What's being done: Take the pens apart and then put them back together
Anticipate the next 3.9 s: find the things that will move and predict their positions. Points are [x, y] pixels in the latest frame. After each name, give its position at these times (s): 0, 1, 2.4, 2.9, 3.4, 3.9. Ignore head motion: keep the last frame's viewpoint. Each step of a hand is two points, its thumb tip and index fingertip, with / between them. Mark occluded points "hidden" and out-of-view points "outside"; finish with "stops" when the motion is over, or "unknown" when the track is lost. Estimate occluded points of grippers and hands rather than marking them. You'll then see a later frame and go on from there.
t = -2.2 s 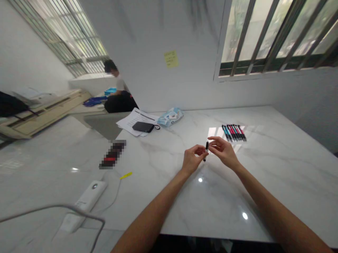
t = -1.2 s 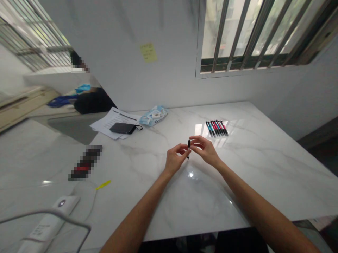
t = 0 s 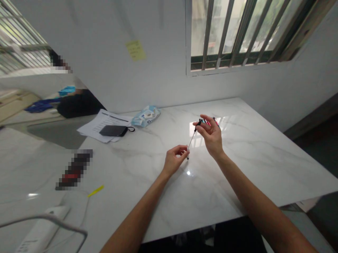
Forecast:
white pen barrel with black clicker: [187, 153] [183, 150] [183, 153] [171, 147] [172, 149] [180, 152]
black pen grip section: [198, 126] [195, 135] [189, 150] stops
thin ink refill: [191, 140] [182, 140] [185, 141] [181, 148] [195, 146] [192, 153]
left hand: [190, 151]/[189, 149] [185, 148]/[183, 146] [187, 150]/[186, 149] [180, 145]/[179, 145] [181, 148]/[179, 148] [185, 154]/[184, 152]
right hand: [196, 127]/[199, 117] [193, 137]/[194, 132] [185, 144]/[185, 144] [182, 150]/[182, 150] [196, 146]/[194, 142] [195, 150]/[192, 148]

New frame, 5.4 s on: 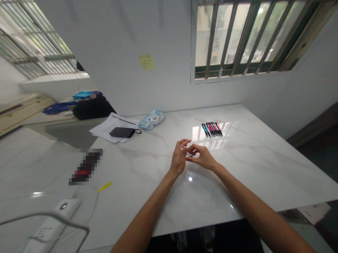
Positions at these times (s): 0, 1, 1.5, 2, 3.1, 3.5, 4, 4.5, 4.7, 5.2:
white pen barrel with black clicker: [189, 153] [198, 143] [201, 148] [201, 148] [196, 155] stops
blue pen barrel with black clicker: [205, 130] [205, 130] [205, 130] [205, 130] [205, 130] [205, 130] [205, 130] [205, 130] [205, 130] [185, 142]
left hand: [186, 147]/[191, 141] [192, 152]/[191, 149] [191, 155]/[192, 155] [190, 157]/[193, 154] [191, 156]/[193, 150] [187, 153]/[189, 147] [189, 154]/[190, 144] [190, 155]/[192, 145] [188, 153]/[190, 145] [186, 149]/[184, 141]
right hand: [186, 158]/[189, 154] [198, 141]/[198, 142] [201, 148]/[202, 148] [201, 149]/[200, 147] [196, 153]/[197, 154] [196, 153]/[196, 154] [195, 153]/[196, 154] [208, 139]/[210, 138] [207, 137]/[209, 137] [199, 138]/[200, 140]

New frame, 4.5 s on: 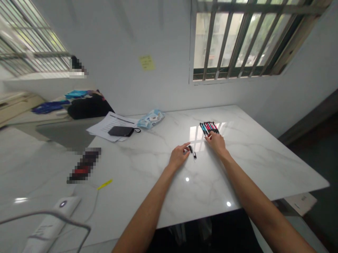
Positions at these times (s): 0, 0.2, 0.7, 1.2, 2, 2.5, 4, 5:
blue pen barrel with black clicker: [203, 129] [203, 129] [185, 139] [184, 145] [185, 148] [181, 144] [175, 141] [179, 142]
black pen grip section: hidden hidden [193, 137] [188, 143] [188, 145] [184, 140] [177, 135] [179, 134]
left hand: [189, 153]/[191, 144] [187, 151]/[189, 143] [186, 146]/[184, 139] [186, 146]/[188, 145] [186, 144]/[189, 149] [184, 146]/[183, 142] [178, 143]/[176, 141] [180, 143]/[177, 141]
right hand: [206, 137]/[208, 137] [205, 136]/[207, 136] [198, 135]/[199, 138] [191, 141]/[191, 142] [195, 139]/[195, 137] [199, 144]/[197, 141] [177, 138]/[174, 131] [178, 138]/[173, 129]

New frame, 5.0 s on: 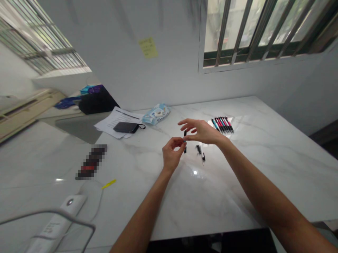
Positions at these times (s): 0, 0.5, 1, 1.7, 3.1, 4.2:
black pen grip section: [185, 134] [185, 129] [214, 123] [213, 143] hidden [211, 146]
thin ink refill: hidden hidden [186, 134] [186, 135] [193, 152] [220, 144]
left hand: [187, 143]/[183, 141] [187, 143]/[184, 141] [187, 142]/[184, 138] [187, 143]/[184, 140] [191, 145]/[191, 143] [189, 143]/[187, 144]
right hand: [184, 139]/[178, 127] [184, 134]/[180, 126] [212, 128]/[213, 119] [215, 149]/[210, 139] [192, 147]/[194, 152] [220, 142]/[219, 137]

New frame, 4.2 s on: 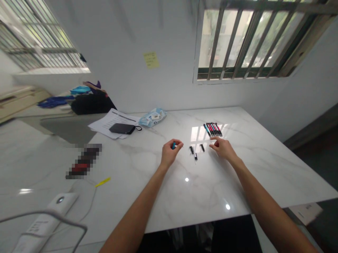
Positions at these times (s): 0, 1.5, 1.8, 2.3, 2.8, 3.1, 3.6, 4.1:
blue pen barrel with black clicker: [174, 146] hidden hidden [180, 140] [191, 142] [193, 140] [211, 146] [209, 148]
thin ink refill: [211, 145] hidden hidden hidden hidden [206, 157] stops
left hand: [183, 143]/[181, 145] [200, 148]/[199, 148] [198, 148]/[199, 146] [178, 141]/[180, 137] [188, 144]/[189, 141] stops
right hand: [210, 144]/[210, 140] [206, 148]/[205, 146] [206, 148]/[205, 146] [207, 146]/[206, 143] [193, 138]/[193, 139] [194, 138]/[195, 137] [213, 147]/[215, 148] [211, 147]/[211, 148]

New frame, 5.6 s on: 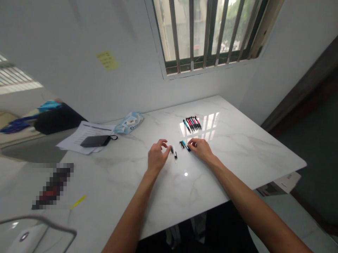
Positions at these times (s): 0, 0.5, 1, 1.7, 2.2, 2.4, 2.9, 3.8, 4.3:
blue and black pen: [187, 125] [187, 125] [186, 127] [167, 146] [165, 147] [167, 147] [168, 148] [166, 147] [168, 149]
left hand: [170, 147]/[168, 143] [151, 148]/[152, 148] [152, 150]/[154, 149] [156, 147]/[157, 151] [154, 146]/[156, 154] [162, 148]/[159, 155] [163, 149]/[162, 159] [165, 148]/[168, 147] [168, 149]/[171, 150]
right hand: [190, 144]/[189, 146] [193, 138]/[196, 139] [189, 130]/[191, 132] [176, 140]/[179, 145] [174, 141]/[178, 146] [176, 139]/[182, 147] [174, 140]/[180, 146] [170, 145]/[171, 144] [171, 144]/[174, 140]

